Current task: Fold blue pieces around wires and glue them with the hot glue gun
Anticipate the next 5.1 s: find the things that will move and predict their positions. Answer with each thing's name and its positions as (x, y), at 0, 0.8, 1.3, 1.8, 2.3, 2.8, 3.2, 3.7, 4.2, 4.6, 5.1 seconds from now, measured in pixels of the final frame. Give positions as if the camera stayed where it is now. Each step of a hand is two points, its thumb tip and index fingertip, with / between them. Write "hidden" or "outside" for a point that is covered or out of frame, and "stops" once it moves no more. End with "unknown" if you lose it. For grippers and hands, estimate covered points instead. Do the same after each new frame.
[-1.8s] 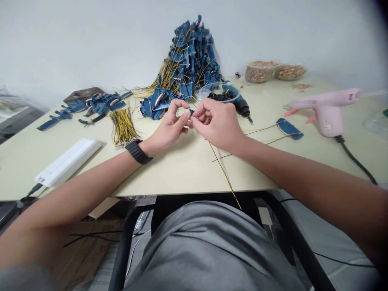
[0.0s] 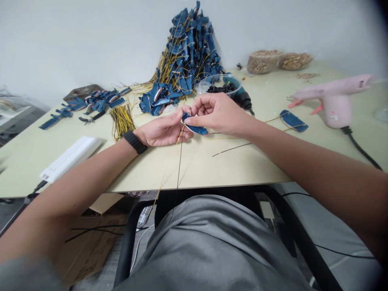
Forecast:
blue piece with yellow and black wires: (195, 127) (192, 121) (187, 113) (187, 111) (188, 109) (189, 111) (189, 113) (189, 113) (193, 112) (198, 116) (200, 119)
pink hot glue gun: (334, 95) (334, 95) (334, 95) (334, 95) (334, 95) (334, 95) (334, 95) (334, 95) (334, 95) (332, 95) (326, 48)
left hand: (190, 110)/(187, 114) (187, 106)/(184, 110) (181, 99)/(182, 106) (183, 102)/(184, 106) (180, 99)/(183, 102) (185, 102)/(185, 105) (186, 104)/(185, 106) (185, 105)/(186, 107) (183, 101)/(190, 109) (187, 106)/(199, 116) (188, 108)/(198, 117)
right hand: (180, 129)/(195, 117) (184, 120)/(193, 122) (172, 129)/(190, 129) (162, 133)/(184, 135) (177, 117)/(188, 128) (180, 120)/(187, 127) (180, 122)/(186, 130) (180, 123)/(188, 130) (261, 123)/(277, 140) (324, 126)/(342, 113) (285, 80)/(284, 77)

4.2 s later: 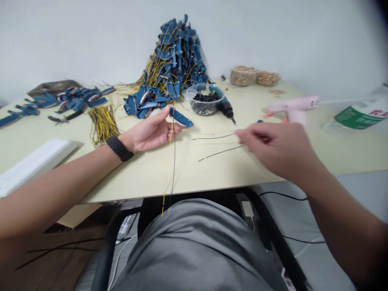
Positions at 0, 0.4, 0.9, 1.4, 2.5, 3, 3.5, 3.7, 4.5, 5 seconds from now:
blue piece with yellow and black wires: (181, 118) (185, 122) (187, 124) stops
pink hot glue gun: (295, 108) (295, 111) (288, 73) (221, 102) (215, 106) stops
left hand: (170, 106)/(178, 114) (174, 112)/(187, 122) (175, 114)/(185, 122) (176, 114)/(189, 123) (177, 115)/(192, 123) (177, 116)/(191, 123) (178, 115)/(193, 119) (178, 114)/(192, 117) (178, 115)/(194, 123) (179, 115)/(194, 123)
right hand: (241, 132)/(254, 147) (290, 135)/(302, 125) (260, 95)/(259, 92) (209, 120)/(208, 119) (203, 123)/(206, 122) (208, 124)/(206, 119) (205, 124)/(211, 124) (207, 125)/(214, 127) (206, 127)/(215, 124) (210, 126)/(212, 120)

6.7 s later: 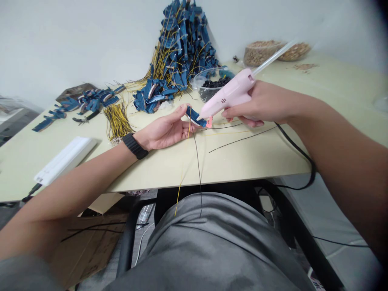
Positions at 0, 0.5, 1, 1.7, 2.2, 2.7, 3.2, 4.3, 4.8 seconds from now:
blue piece with yellow and black wires: (196, 117) (196, 117) (196, 117) (196, 117) (196, 119) (199, 122) (200, 123) (172, 92) (185, 102)
pink hot glue gun: (232, 94) (232, 94) (338, 64) (337, 85) stops
left hand: (188, 103)/(190, 111) (188, 105)/(190, 111) (189, 103)/(189, 113) (188, 101)/(187, 112) (197, 110)/(190, 114) (205, 124)/(198, 122) (202, 120)/(195, 119) (156, 79)/(178, 84) (172, 90)/(188, 97)
right hand: (224, 118)/(227, 116) (223, 119)/(227, 116) (316, 83)/(309, 83) (316, 110)/(354, 121) (237, 110)/(250, 108) (210, 98)/(216, 95) (211, 92)/(217, 91) (211, 96)/(210, 96) (196, 103)/(196, 104)

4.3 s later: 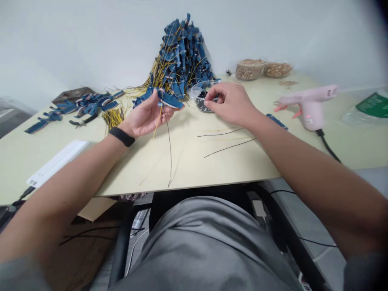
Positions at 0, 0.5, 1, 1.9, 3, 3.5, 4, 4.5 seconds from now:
blue piece with yellow and black wires: (170, 100) (182, 110) (185, 112) (187, 116) (187, 118) (192, 114) (200, 116) (198, 116)
left hand: (157, 89)/(177, 93) (171, 99)/(186, 105) (175, 99)/(183, 103) (178, 100)/(182, 107) (180, 103)/(186, 110) (173, 89)/(174, 109) (189, 111)/(183, 111) (208, 130)/(198, 112)
right hand: (207, 106)/(206, 106) (193, 112)/(192, 113) (192, 113)/(195, 112) (185, 116)/(187, 116) (187, 116)/(189, 120) (197, 112)/(195, 117) (204, 114)/(202, 118) (207, 118)/(203, 121)

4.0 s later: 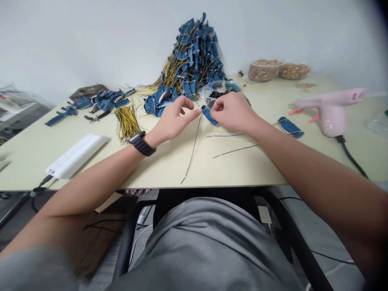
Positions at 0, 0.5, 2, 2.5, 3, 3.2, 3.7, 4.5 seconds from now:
blue piece with yellow and black wires: (209, 116) (208, 116) (211, 127) (216, 127) (215, 123) (215, 122) (218, 121) (217, 125)
left hand: (199, 111)/(193, 110) (217, 130)/(208, 113) (214, 137)/(212, 115) (217, 139)/(218, 116) (215, 134)/(217, 112) (215, 134)/(218, 112) (219, 134)/(220, 112) (146, 128)/(145, 127)
right hand: (214, 115)/(212, 118) (216, 119)/(213, 121) (215, 122)/(219, 119) (217, 111)/(223, 117) (216, 105)/(223, 117) (214, 106)/(222, 117) (216, 105)/(221, 117) (213, 106)/(221, 116)

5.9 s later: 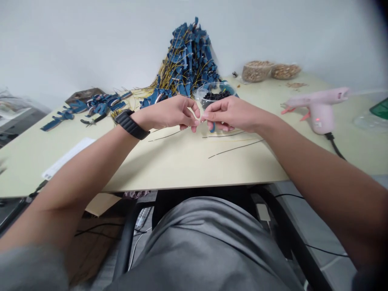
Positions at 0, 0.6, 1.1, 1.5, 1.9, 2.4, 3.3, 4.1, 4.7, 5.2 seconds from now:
yellow and black wire with white tip: (177, 123) (171, 142) (171, 142) (173, 138) (183, 123) (184, 122) (185, 122) (188, 124) (203, 125) (203, 126)
left hand: (204, 129)/(198, 122) (172, 139)/(182, 120) (166, 127)/(175, 119) (171, 121)/(177, 118) (192, 126)/(185, 133) (190, 124)/(187, 130) (193, 125)/(189, 130) (185, 124)/(186, 126) (203, 127)/(200, 117) (216, 134)/(216, 114)
right hand: (190, 118)/(202, 125) (194, 135)/(206, 136) (196, 137)/(207, 137) (195, 133)/(208, 133) (196, 122)/(211, 124) (207, 125)/(213, 125) (204, 129)/(215, 123) (216, 131)/(218, 129) stops

